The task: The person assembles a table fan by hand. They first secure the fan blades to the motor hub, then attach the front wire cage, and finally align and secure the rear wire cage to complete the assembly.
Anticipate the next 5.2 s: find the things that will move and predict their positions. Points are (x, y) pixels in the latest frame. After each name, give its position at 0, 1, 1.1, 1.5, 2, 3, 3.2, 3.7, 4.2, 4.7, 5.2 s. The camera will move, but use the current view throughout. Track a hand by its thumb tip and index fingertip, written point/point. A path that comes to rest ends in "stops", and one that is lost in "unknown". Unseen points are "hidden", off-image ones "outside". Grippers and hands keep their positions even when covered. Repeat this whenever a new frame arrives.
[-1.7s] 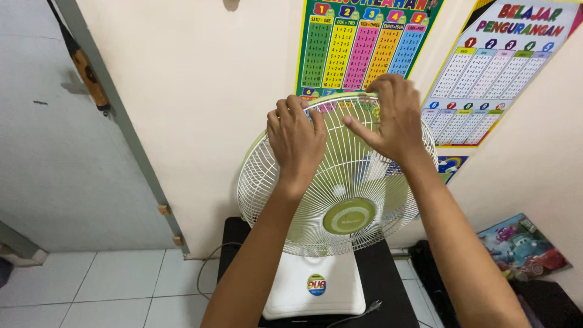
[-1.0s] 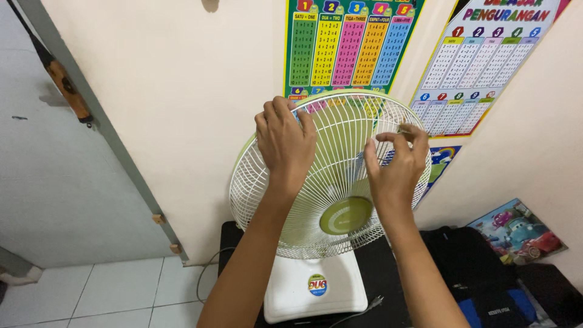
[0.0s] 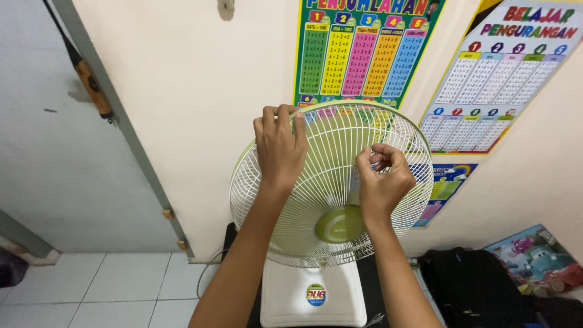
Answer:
left hand: (298, 115)/(296, 113) (243, 147)/(245, 149) (242, 147)/(244, 152) (243, 145)/(245, 153) (236, 157)/(238, 159) (231, 169)/(234, 167) (233, 171)/(237, 170) (232, 170)/(235, 173) (231, 182)/(235, 174) (240, 200)/(240, 190) (240, 199)/(239, 191)
right hand: (366, 150)/(375, 149) (430, 135)/(428, 151) (430, 135)/(427, 150) (431, 133)/(427, 154) (436, 143)/(427, 156) (440, 150)/(441, 152) (340, 144)/(345, 137) (259, 159)/(276, 135) (256, 158)/(275, 136) stops

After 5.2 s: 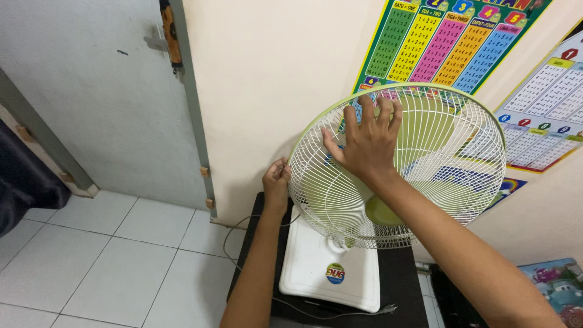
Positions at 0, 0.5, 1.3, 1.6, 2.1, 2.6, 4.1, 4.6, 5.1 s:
white wire front fan cage with green center cap: (394, 170) (394, 169) (397, 171) (387, 175) (381, 176) (377, 175) (351, 179) (352, 207) (351, 211)
left hand: (289, 168)/(289, 160) (282, 160)/(290, 160) (284, 157)/(291, 156) (279, 156)/(287, 157) (278, 155)/(280, 155) (479, 155)/(482, 128) (496, 200)/(495, 187) (501, 186)/(495, 192) (505, 190)/(498, 194)
right hand: (326, 128)/(353, 108) (328, 128)/(355, 112) (330, 128)/(352, 109) (378, 141)/(396, 130) (517, 191)/(498, 192) (512, 187)/(496, 193) (471, 226)/(464, 222) (459, 238)/(448, 237) (451, 237)/(441, 235)

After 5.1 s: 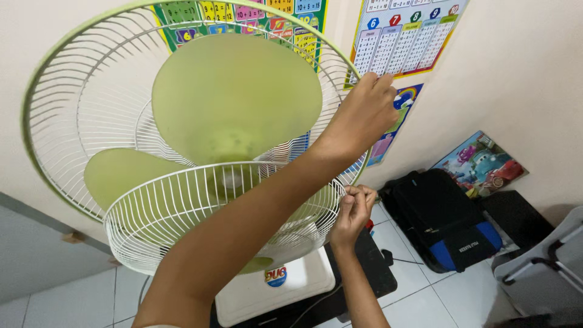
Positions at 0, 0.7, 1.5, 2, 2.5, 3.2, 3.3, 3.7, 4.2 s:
white wire front fan cage with green center cap: (228, 220) (228, 235) (206, 236) (176, 279) (205, 213) (262, 165) (260, 168) stops
left hand: (379, 111)/(375, 118) (370, 140)/(381, 136) (139, 162)/(140, 165) (164, 100)/(162, 110) outside (236, 242)/(249, 234) (240, 241)/(253, 232) (250, 248)/(263, 235) (252, 251)/(267, 236)
right hand: (349, 193)/(343, 191) (340, 209)/(341, 234) (392, 172)/(362, 182) (181, 128)/(229, 114) (222, 58)/(262, 91) (266, 51)/(289, 78) (269, 51)/(295, 82) (264, 50)/(290, 80) (255, 52)/(283, 78)

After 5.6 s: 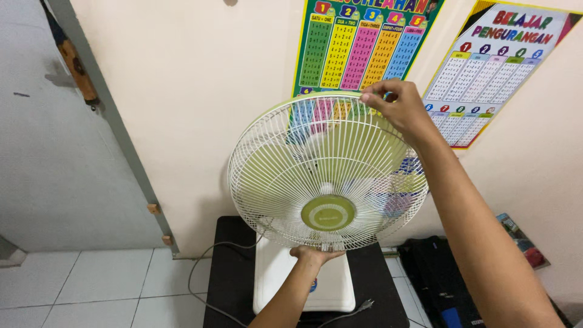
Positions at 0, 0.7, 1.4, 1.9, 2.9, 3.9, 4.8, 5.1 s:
left hand: (293, 249)/(319, 233) (278, 247)/(283, 249) (268, 114)/(266, 118) (253, 119)/(255, 122) (233, 127)/(240, 151) (225, 162)/(240, 169) (218, 171)/(236, 178) (221, 171)/(233, 188)
right hand: (363, 98)/(366, 97) (362, 98)/(378, 99) (362, 99)/(378, 99) (357, 98)/(379, 102) stops

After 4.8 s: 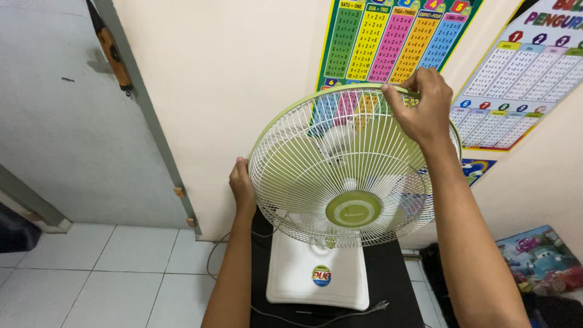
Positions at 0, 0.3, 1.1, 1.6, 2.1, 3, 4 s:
left hand: (238, 159)/(256, 166) (241, 158)/(252, 176) (245, 175)/(260, 170) stops
right hand: (385, 88)/(411, 93) (386, 88)/(411, 93) (399, 87)/(409, 94) (459, 130)/(455, 138) (459, 132)/(455, 142) (464, 178)/(447, 183) (403, 224)/(385, 211)

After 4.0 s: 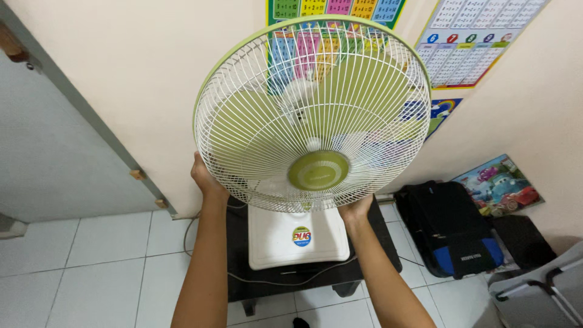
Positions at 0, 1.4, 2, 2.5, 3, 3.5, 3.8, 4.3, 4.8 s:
left hand: (196, 154)/(211, 147) (231, 185)/(241, 172) (242, 184)/(248, 176) (246, 185)/(251, 177) (247, 182)/(252, 178) (240, 187)/(244, 180) (219, 177)/(229, 166) (224, 183)/(231, 174) (208, 175)/(214, 171)
right hand: (373, 177)/(354, 166) (365, 181)/(351, 167) (367, 183)/(354, 170) (368, 183)/(355, 170) (370, 185)/(355, 173) (373, 186)/(360, 176) (400, 188)/(384, 180) (397, 132)/(413, 122) (379, 105)/(391, 92)

